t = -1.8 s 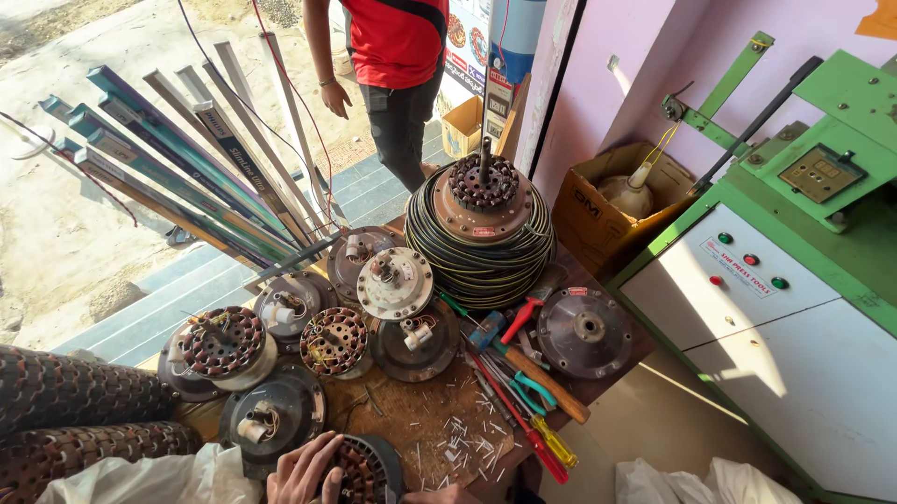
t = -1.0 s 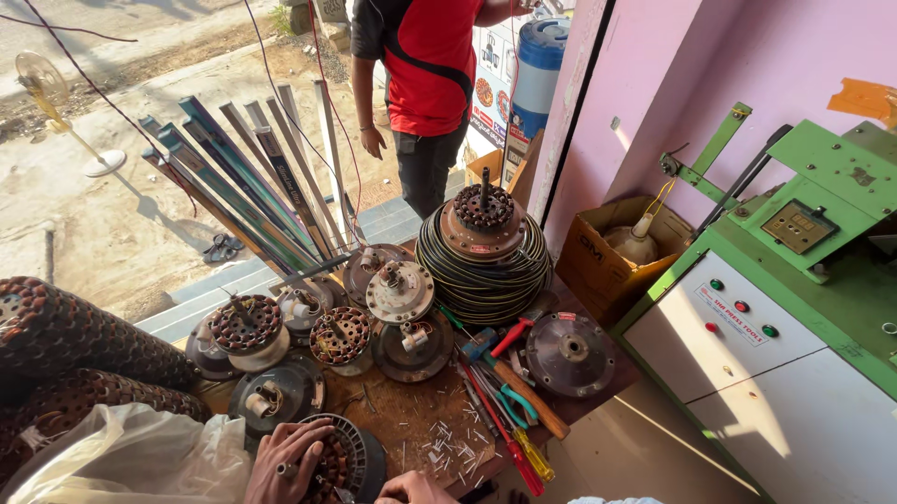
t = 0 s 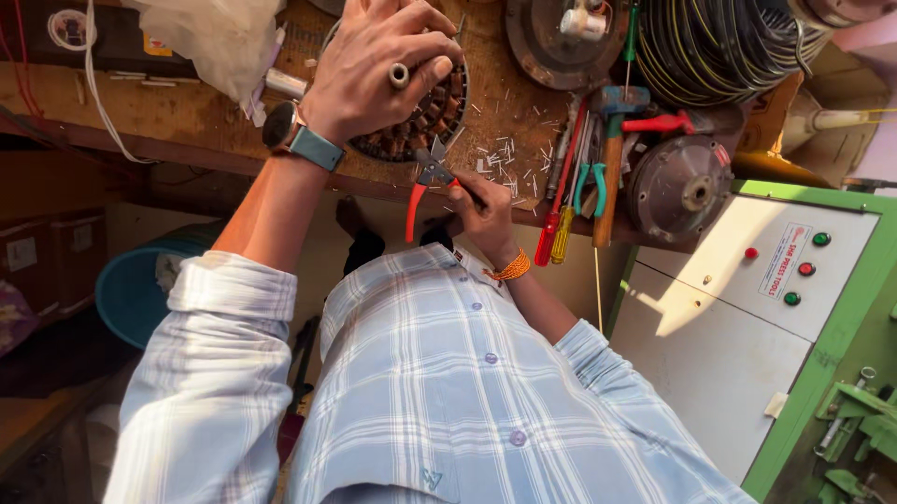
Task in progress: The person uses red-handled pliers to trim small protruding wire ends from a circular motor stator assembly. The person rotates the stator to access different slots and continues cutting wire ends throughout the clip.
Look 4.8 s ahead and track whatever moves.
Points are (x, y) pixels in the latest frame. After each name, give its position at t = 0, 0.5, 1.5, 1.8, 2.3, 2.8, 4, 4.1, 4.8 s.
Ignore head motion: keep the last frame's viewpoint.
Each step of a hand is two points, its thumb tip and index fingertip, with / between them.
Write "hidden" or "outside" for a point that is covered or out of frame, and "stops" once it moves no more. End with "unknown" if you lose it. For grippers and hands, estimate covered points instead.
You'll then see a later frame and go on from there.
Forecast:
copper-wound stator in round housing: (399, 98) (405, 105) (412, 86) (410, 94) (414, 80) (414, 80) (414, 80) (414, 80) (411, 91)
left hand: (445, 64)/(450, 57) (448, 78)/(456, 67) (459, 66)/(466, 29) (450, 69)/(463, 58) (405, 96)/(382, 33) (413, 234)/(418, 232) (421, 238)/(422, 251) (431, 238)/(423, 257) (447, 67)/outside
right hand: (450, 186)/(451, 172) (456, 200)/(454, 182) (448, 173)/(455, 161) (456, 194)/(464, 167) (466, 213)/(454, 178) (448, 200)/(430, 187) (457, 191)/(436, 181) (460, 193)/(421, 199) (414, 194)/(405, 205)

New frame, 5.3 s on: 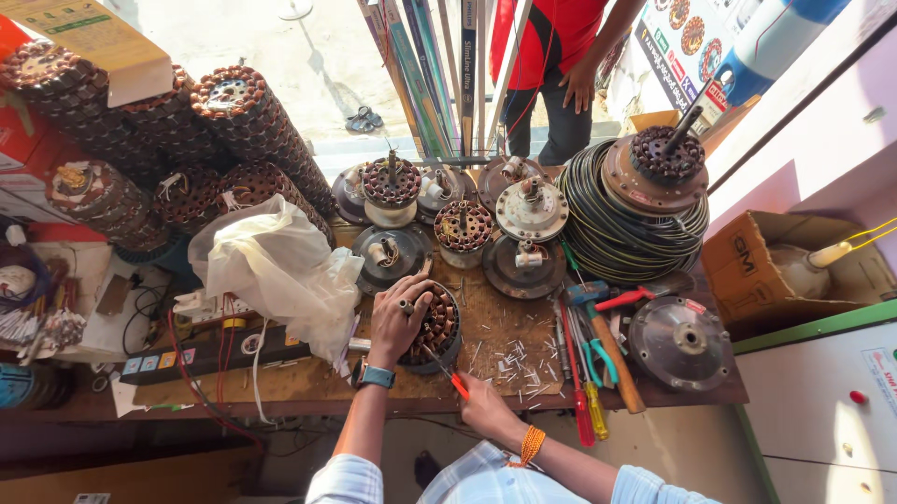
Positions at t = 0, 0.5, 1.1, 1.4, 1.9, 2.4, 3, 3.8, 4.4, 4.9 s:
red-handled cutting pliers: (453, 377) (527, 370) (528, 385) (527, 414) (553, 357) (541, 338) (483, 345) (484, 353) (462, 377) (454, 381)
copper-wound stator in round housing: (421, 325) (415, 325) (407, 324) (399, 327) (418, 323) stops
left hand: (431, 293)/(431, 279) (420, 336)/(401, 311) (424, 362)/(415, 348) (422, 359)/(414, 352) (420, 350)/(419, 346) (413, 355)/(408, 344) (463, 364)/(488, 380) (457, 376)/(474, 399) (439, 313)/(418, 280) (436, 310)/(426, 295)
right hand: (460, 393)/(451, 371) (515, 370)/(500, 376) (507, 390)/(503, 386) (506, 415)/(501, 411) (537, 359)/(526, 362) (544, 337)/(516, 349) (493, 338)/(482, 345) (510, 360)/(507, 358) (487, 379)/(475, 377) (480, 376)/(476, 392)

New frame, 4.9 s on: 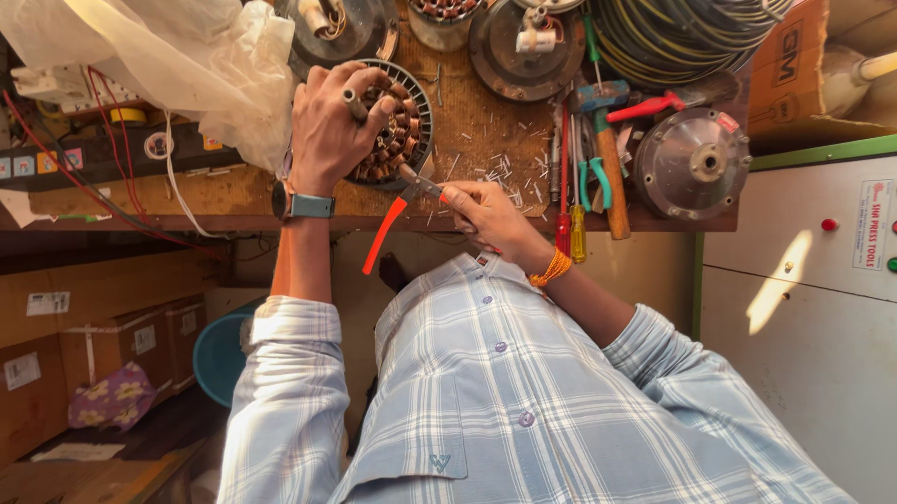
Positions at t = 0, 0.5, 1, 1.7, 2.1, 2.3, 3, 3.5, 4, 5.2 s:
red-handled cutting pliers: (416, 195) (405, 190) (402, 184) (397, 181) (399, 176) (403, 175) (406, 179) (428, 178) (429, 185) (455, 196)
left hand: (392, 99)/(377, 75) (384, 94)/(373, 50) (387, 91)/(374, 43) (382, 87)/(371, 39) (379, 84)/(379, 41) (377, 85)/(379, 42) (375, 97)/(344, 29) (403, 243)/(403, 242) (438, 254)/(435, 271) (415, 79)/(373, 31)
right hand: (449, 190)/(443, 208) (433, 189)/(421, 189) (426, 183)/(419, 171) (414, 178)/(421, 181) (416, 176)/(418, 185) (422, 176)/(422, 184) (430, 185)/(422, 193) (463, 186)/(444, 174) (443, 194)/(412, 223) (450, 214)/(456, 209)

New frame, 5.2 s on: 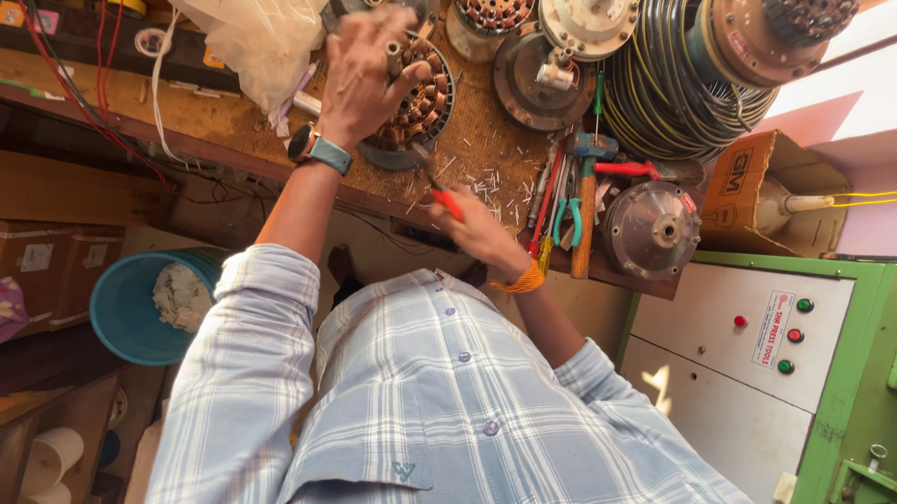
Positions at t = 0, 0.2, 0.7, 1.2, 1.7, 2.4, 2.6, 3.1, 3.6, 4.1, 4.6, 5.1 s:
red-handled cutting pliers: (437, 193) (478, 167) (437, 149) (416, 183) (409, 174) (412, 180) (422, 171) (420, 171) (407, 181) (401, 181) (408, 187) (402, 192)
copper-wound stator in round housing: (397, 95) (387, 89) (387, 89) (387, 89) (384, 100) (387, 93) (387, 97) (391, 94) (384, 89) (379, 108) stops
left hand: (435, 69)/(409, 11) (404, 128)/(394, 105) (429, 177)/(439, 200) (364, 118)/(341, 70) (422, 81)/(420, 51) (418, 75)/(416, 4) (418, 65)/(418, 45) (427, 70)/(422, 43) (422, 66)/(422, 45) (409, 88)/(407, 18) (378, 230)/(370, 245) (365, 229)/(362, 238)
right hand: (428, 208)/(434, 207) (476, 188)/(451, 194) (453, 156)/(451, 138) (448, 193)/(436, 187) (446, 183)/(420, 185) (432, 183)/(431, 174) (445, 175)/(440, 167) (441, 172)/(440, 160) (424, 183)/(421, 179) (414, 188)/(410, 182) (435, 209)/(420, 191) (410, 198)/(380, 224)

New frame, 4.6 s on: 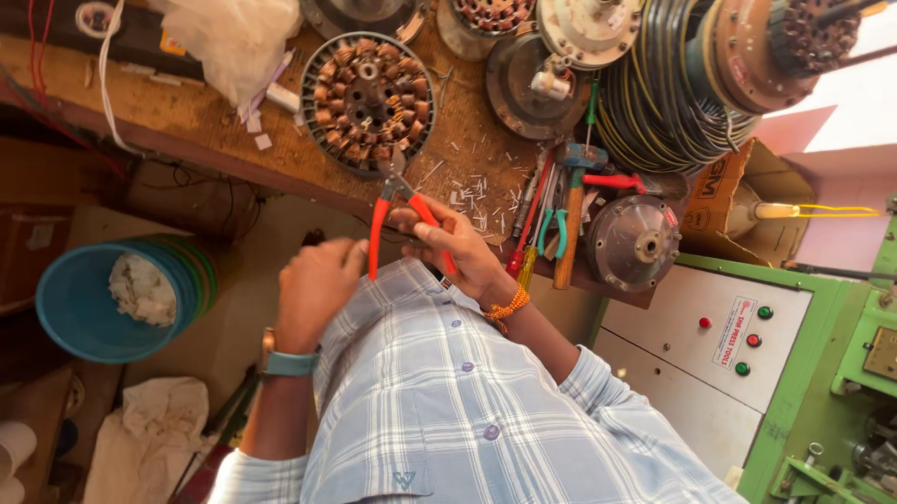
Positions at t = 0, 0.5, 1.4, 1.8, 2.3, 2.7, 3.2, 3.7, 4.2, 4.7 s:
red-handled cutting pliers: (397, 197) (390, 206) (390, 203) (406, 194) (422, 202) (511, 199) (516, 208) (511, 205) (523, 222) (513, 214)
left hand: (362, 243)/(352, 256) (350, 250)/(345, 257) (417, 68)/(382, 26) (417, 61)/(400, 37) (372, 128)/(349, 69) (389, 165)/(381, 143) (369, 149)/(372, 135) (371, 158)/(367, 127) (371, 157)/(367, 133) (367, 151)/(363, 132)
right hand: (426, 225)/(409, 201) (398, 211)/(365, 237) (387, 218)/(369, 237) (395, 221)/(395, 235) (416, 228)/(418, 213) (494, 205)/(487, 197) (497, 215)/(490, 208) (485, 219)/(480, 211) (499, 226)/(493, 219) (490, 220)/(487, 212)

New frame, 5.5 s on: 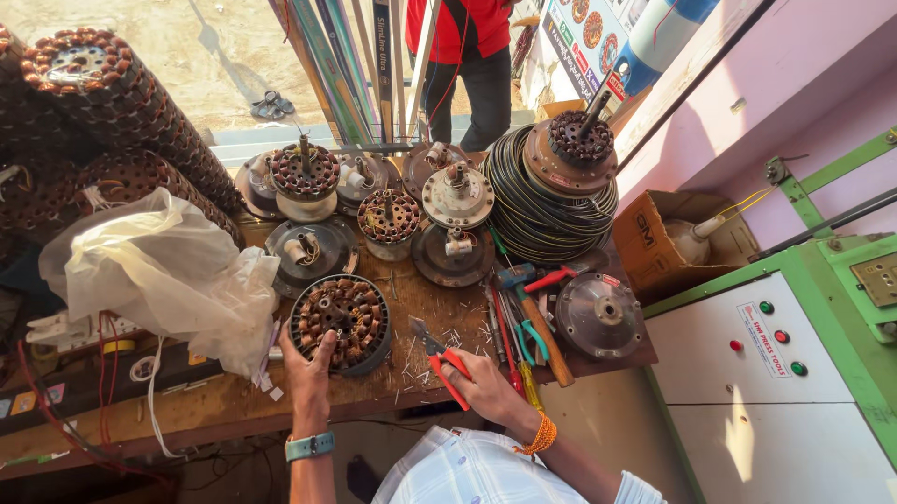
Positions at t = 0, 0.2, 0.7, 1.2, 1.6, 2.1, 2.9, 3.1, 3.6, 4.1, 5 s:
red-handled cutting pliers: (440, 357) (442, 354) (458, 337) (441, 332) (415, 359) (401, 379) (395, 373) (395, 373) (394, 374) (394, 368) (394, 376)
left hand: (337, 334)/(290, 318) (340, 333)/(303, 306) (352, 373)/(308, 363) (421, 359)/(445, 357) (389, 370)/(394, 378) (359, 326)/(329, 283) (363, 301)/(360, 275) (365, 299)/(364, 274) (371, 298)/(372, 268) (368, 294)/(364, 268) (380, 399)/(367, 402)
right hand: (444, 366)/(446, 365) (443, 366)/(453, 370) (476, 341)/(466, 336) (450, 341)/(443, 331) (441, 356)/(431, 347) (428, 374)/(415, 370) (428, 367)/(412, 370) (422, 371)/(411, 369) (415, 371)/(410, 359) (416, 364)/(409, 364) (401, 381)/(379, 403)

